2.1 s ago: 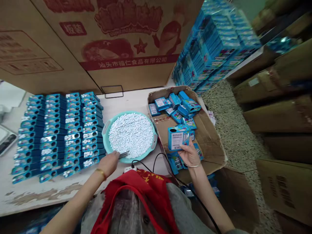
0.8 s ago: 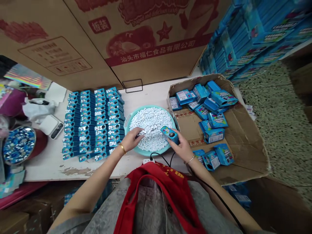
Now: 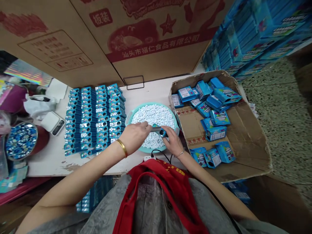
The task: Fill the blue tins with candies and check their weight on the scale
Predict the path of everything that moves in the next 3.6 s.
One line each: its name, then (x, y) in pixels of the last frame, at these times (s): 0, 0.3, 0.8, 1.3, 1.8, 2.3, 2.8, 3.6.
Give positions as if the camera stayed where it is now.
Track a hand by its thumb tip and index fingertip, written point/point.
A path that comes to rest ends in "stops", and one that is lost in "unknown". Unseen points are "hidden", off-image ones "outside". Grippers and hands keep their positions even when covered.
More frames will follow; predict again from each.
metal scoop: (155, 129) (143, 124) (148, 128) (152, 130) (142, 124) (152, 128) (154, 130) (151, 123)
blue candy tin: (161, 131) (166, 130) (165, 135) (158, 131) (168, 130) (171, 132) (159, 129) (167, 130)
left hand: (144, 131)/(147, 131) (138, 127)/(142, 126) (146, 130)/(148, 127) (144, 132)/(145, 132) (135, 126)/(139, 126) (148, 131)/(150, 128) (145, 132)/(147, 130) (148, 129)/(153, 125)
right hand: (165, 137)/(159, 128) (169, 136)/(167, 126) (167, 140)/(165, 132) (163, 137)/(158, 128) (169, 135)/(169, 127) (171, 136)/(173, 129) (164, 136)/(159, 127) (167, 135)/(169, 127)

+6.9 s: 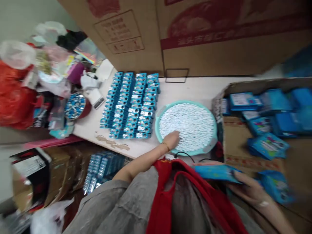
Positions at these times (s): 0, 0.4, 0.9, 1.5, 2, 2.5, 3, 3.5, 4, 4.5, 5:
metal scoop: hidden (182, 127) (184, 127) (193, 127) (183, 121) (185, 125) (199, 130) (179, 123) (180, 124) (196, 129) (176, 115)
blue candy tin: hidden (210, 157) (207, 133) (199, 132) (205, 136) (205, 134) (199, 134) (207, 131) (206, 134) (196, 131) (203, 133)
left hand: (178, 139)/(179, 137) (183, 130)/(184, 126) (178, 130)/(179, 127) (181, 126)/(183, 125) (179, 125)/(182, 124) (180, 125)/(183, 122) (189, 129)/(189, 130) (176, 126)/(178, 126) (176, 125)/(177, 122) (184, 126)/(189, 125) (170, 118)/(172, 117)

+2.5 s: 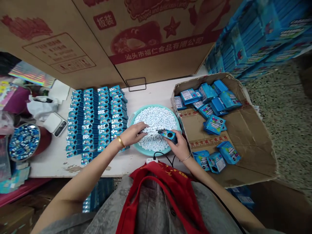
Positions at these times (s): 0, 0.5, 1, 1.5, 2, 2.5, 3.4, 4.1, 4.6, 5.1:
metal scoop: (152, 132) (161, 135) (151, 129) (149, 131) (159, 134) (145, 124) (156, 133) (155, 146) (107, 163) (105, 155)
blue candy tin: (168, 135) (164, 136) (169, 133) (170, 135) (162, 134) (168, 134) (162, 134) (152, 152) (106, 168) (108, 157)
left hand: (147, 134)/(150, 129) (153, 136)/(154, 137) (149, 133)/(151, 132) (146, 134)/(147, 130) (148, 135)/(153, 132) (141, 128)/(143, 126) (149, 136)/(150, 135) (147, 156)/(148, 147) (105, 174)/(104, 169) (109, 160)/(105, 155)
right hand: (166, 139)/(169, 132) (166, 140)/(163, 133) (169, 138)/(172, 130) (168, 139)/(172, 133) (164, 139)/(161, 131) (167, 139)/(169, 131) (163, 138)/(163, 131) (150, 156)/(150, 147) (144, 167)/(143, 161) (208, 120)/(222, 120)

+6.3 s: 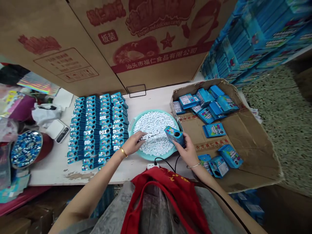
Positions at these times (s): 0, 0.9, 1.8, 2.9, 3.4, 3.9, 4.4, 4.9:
metal scoop: (151, 135) (145, 130) (151, 136) (155, 131) (150, 134) (160, 136) (151, 137) (153, 136)
blue candy tin: (175, 135) (167, 134) (170, 134) (169, 136) (168, 139) (163, 137) (171, 134) (173, 133)
left hand: (145, 141)/(148, 136) (136, 135)/(141, 134) (144, 140)/(148, 136) (153, 135)/(157, 132) (145, 137)/(148, 133) (150, 136)/(152, 139) (150, 142)/(152, 141) (147, 140)/(150, 135)
right hand: (174, 142)/(178, 133) (171, 141)/(170, 132) (172, 140)/(173, 132) (173, 142)/(173, 135) (169, 144)/(170, 137) (168, 143)/(165, 136) (173, 140)/(175, 133) (173, 140)/(176, 133)

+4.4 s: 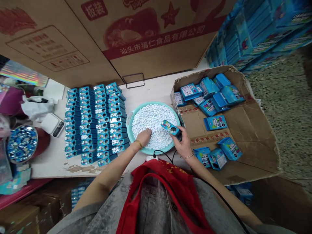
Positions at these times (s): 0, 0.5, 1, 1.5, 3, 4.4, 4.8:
metal scoop: (150, 131) (152, 131) (160, 132) (161, 137) (143, 143) (152, 135) (159, 135)
blue candy tin: (171, 129) (174, 128) (164, 133) (157, 143) hidden (124, 155) (124, 155)
blue candy tin: (230, 149) (230, 149) (230, 149) (230, 149) (216, 133) (171, 135) (169, 135)
left hand: (149, 135)/(151, 135) (145, 134)/(149, 130) (148, 134)/(159, 126) (152, 149)/(153, 136) (138, 147)/(139, 146) (146, 140)/(148, 136) (148, 139)/(152, 136)
right hand: (173, 135)/(175, 127) (173, 135)/(177, 127) (166, 138)/(162, 130) (157, 147)/(157, 139) (225, 131)/(220, 122) (183, 128)/(174, 130) (180, 129)/(172, 130)

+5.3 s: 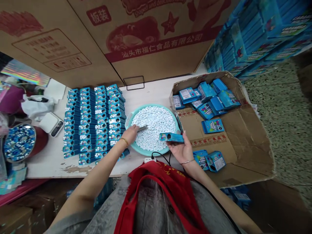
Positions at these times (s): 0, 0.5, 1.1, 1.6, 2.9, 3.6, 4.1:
metal scoop: (142, 129) (151, 130) (158, 138) (139, 129) (160, 138) (155, 128) (149, 131)
left hand: (137, 132)/(140, 131) (149, 133)/(150, 128) (145, 141)/(150, 139) (133, 131)/(137, 131) (147, 141)/(151, 141) (152, 134)/(157, 129) (144, 136)/(147, 131)
right hand: (184, 132)/(177, 133) (186, 133)/(177, 134) (178, 132)/(171, 132) (182, 131)/(175, 132) (177, 132)/(169, 132) (182, 132)/(174, 132) (182, 132)/(173, 134)

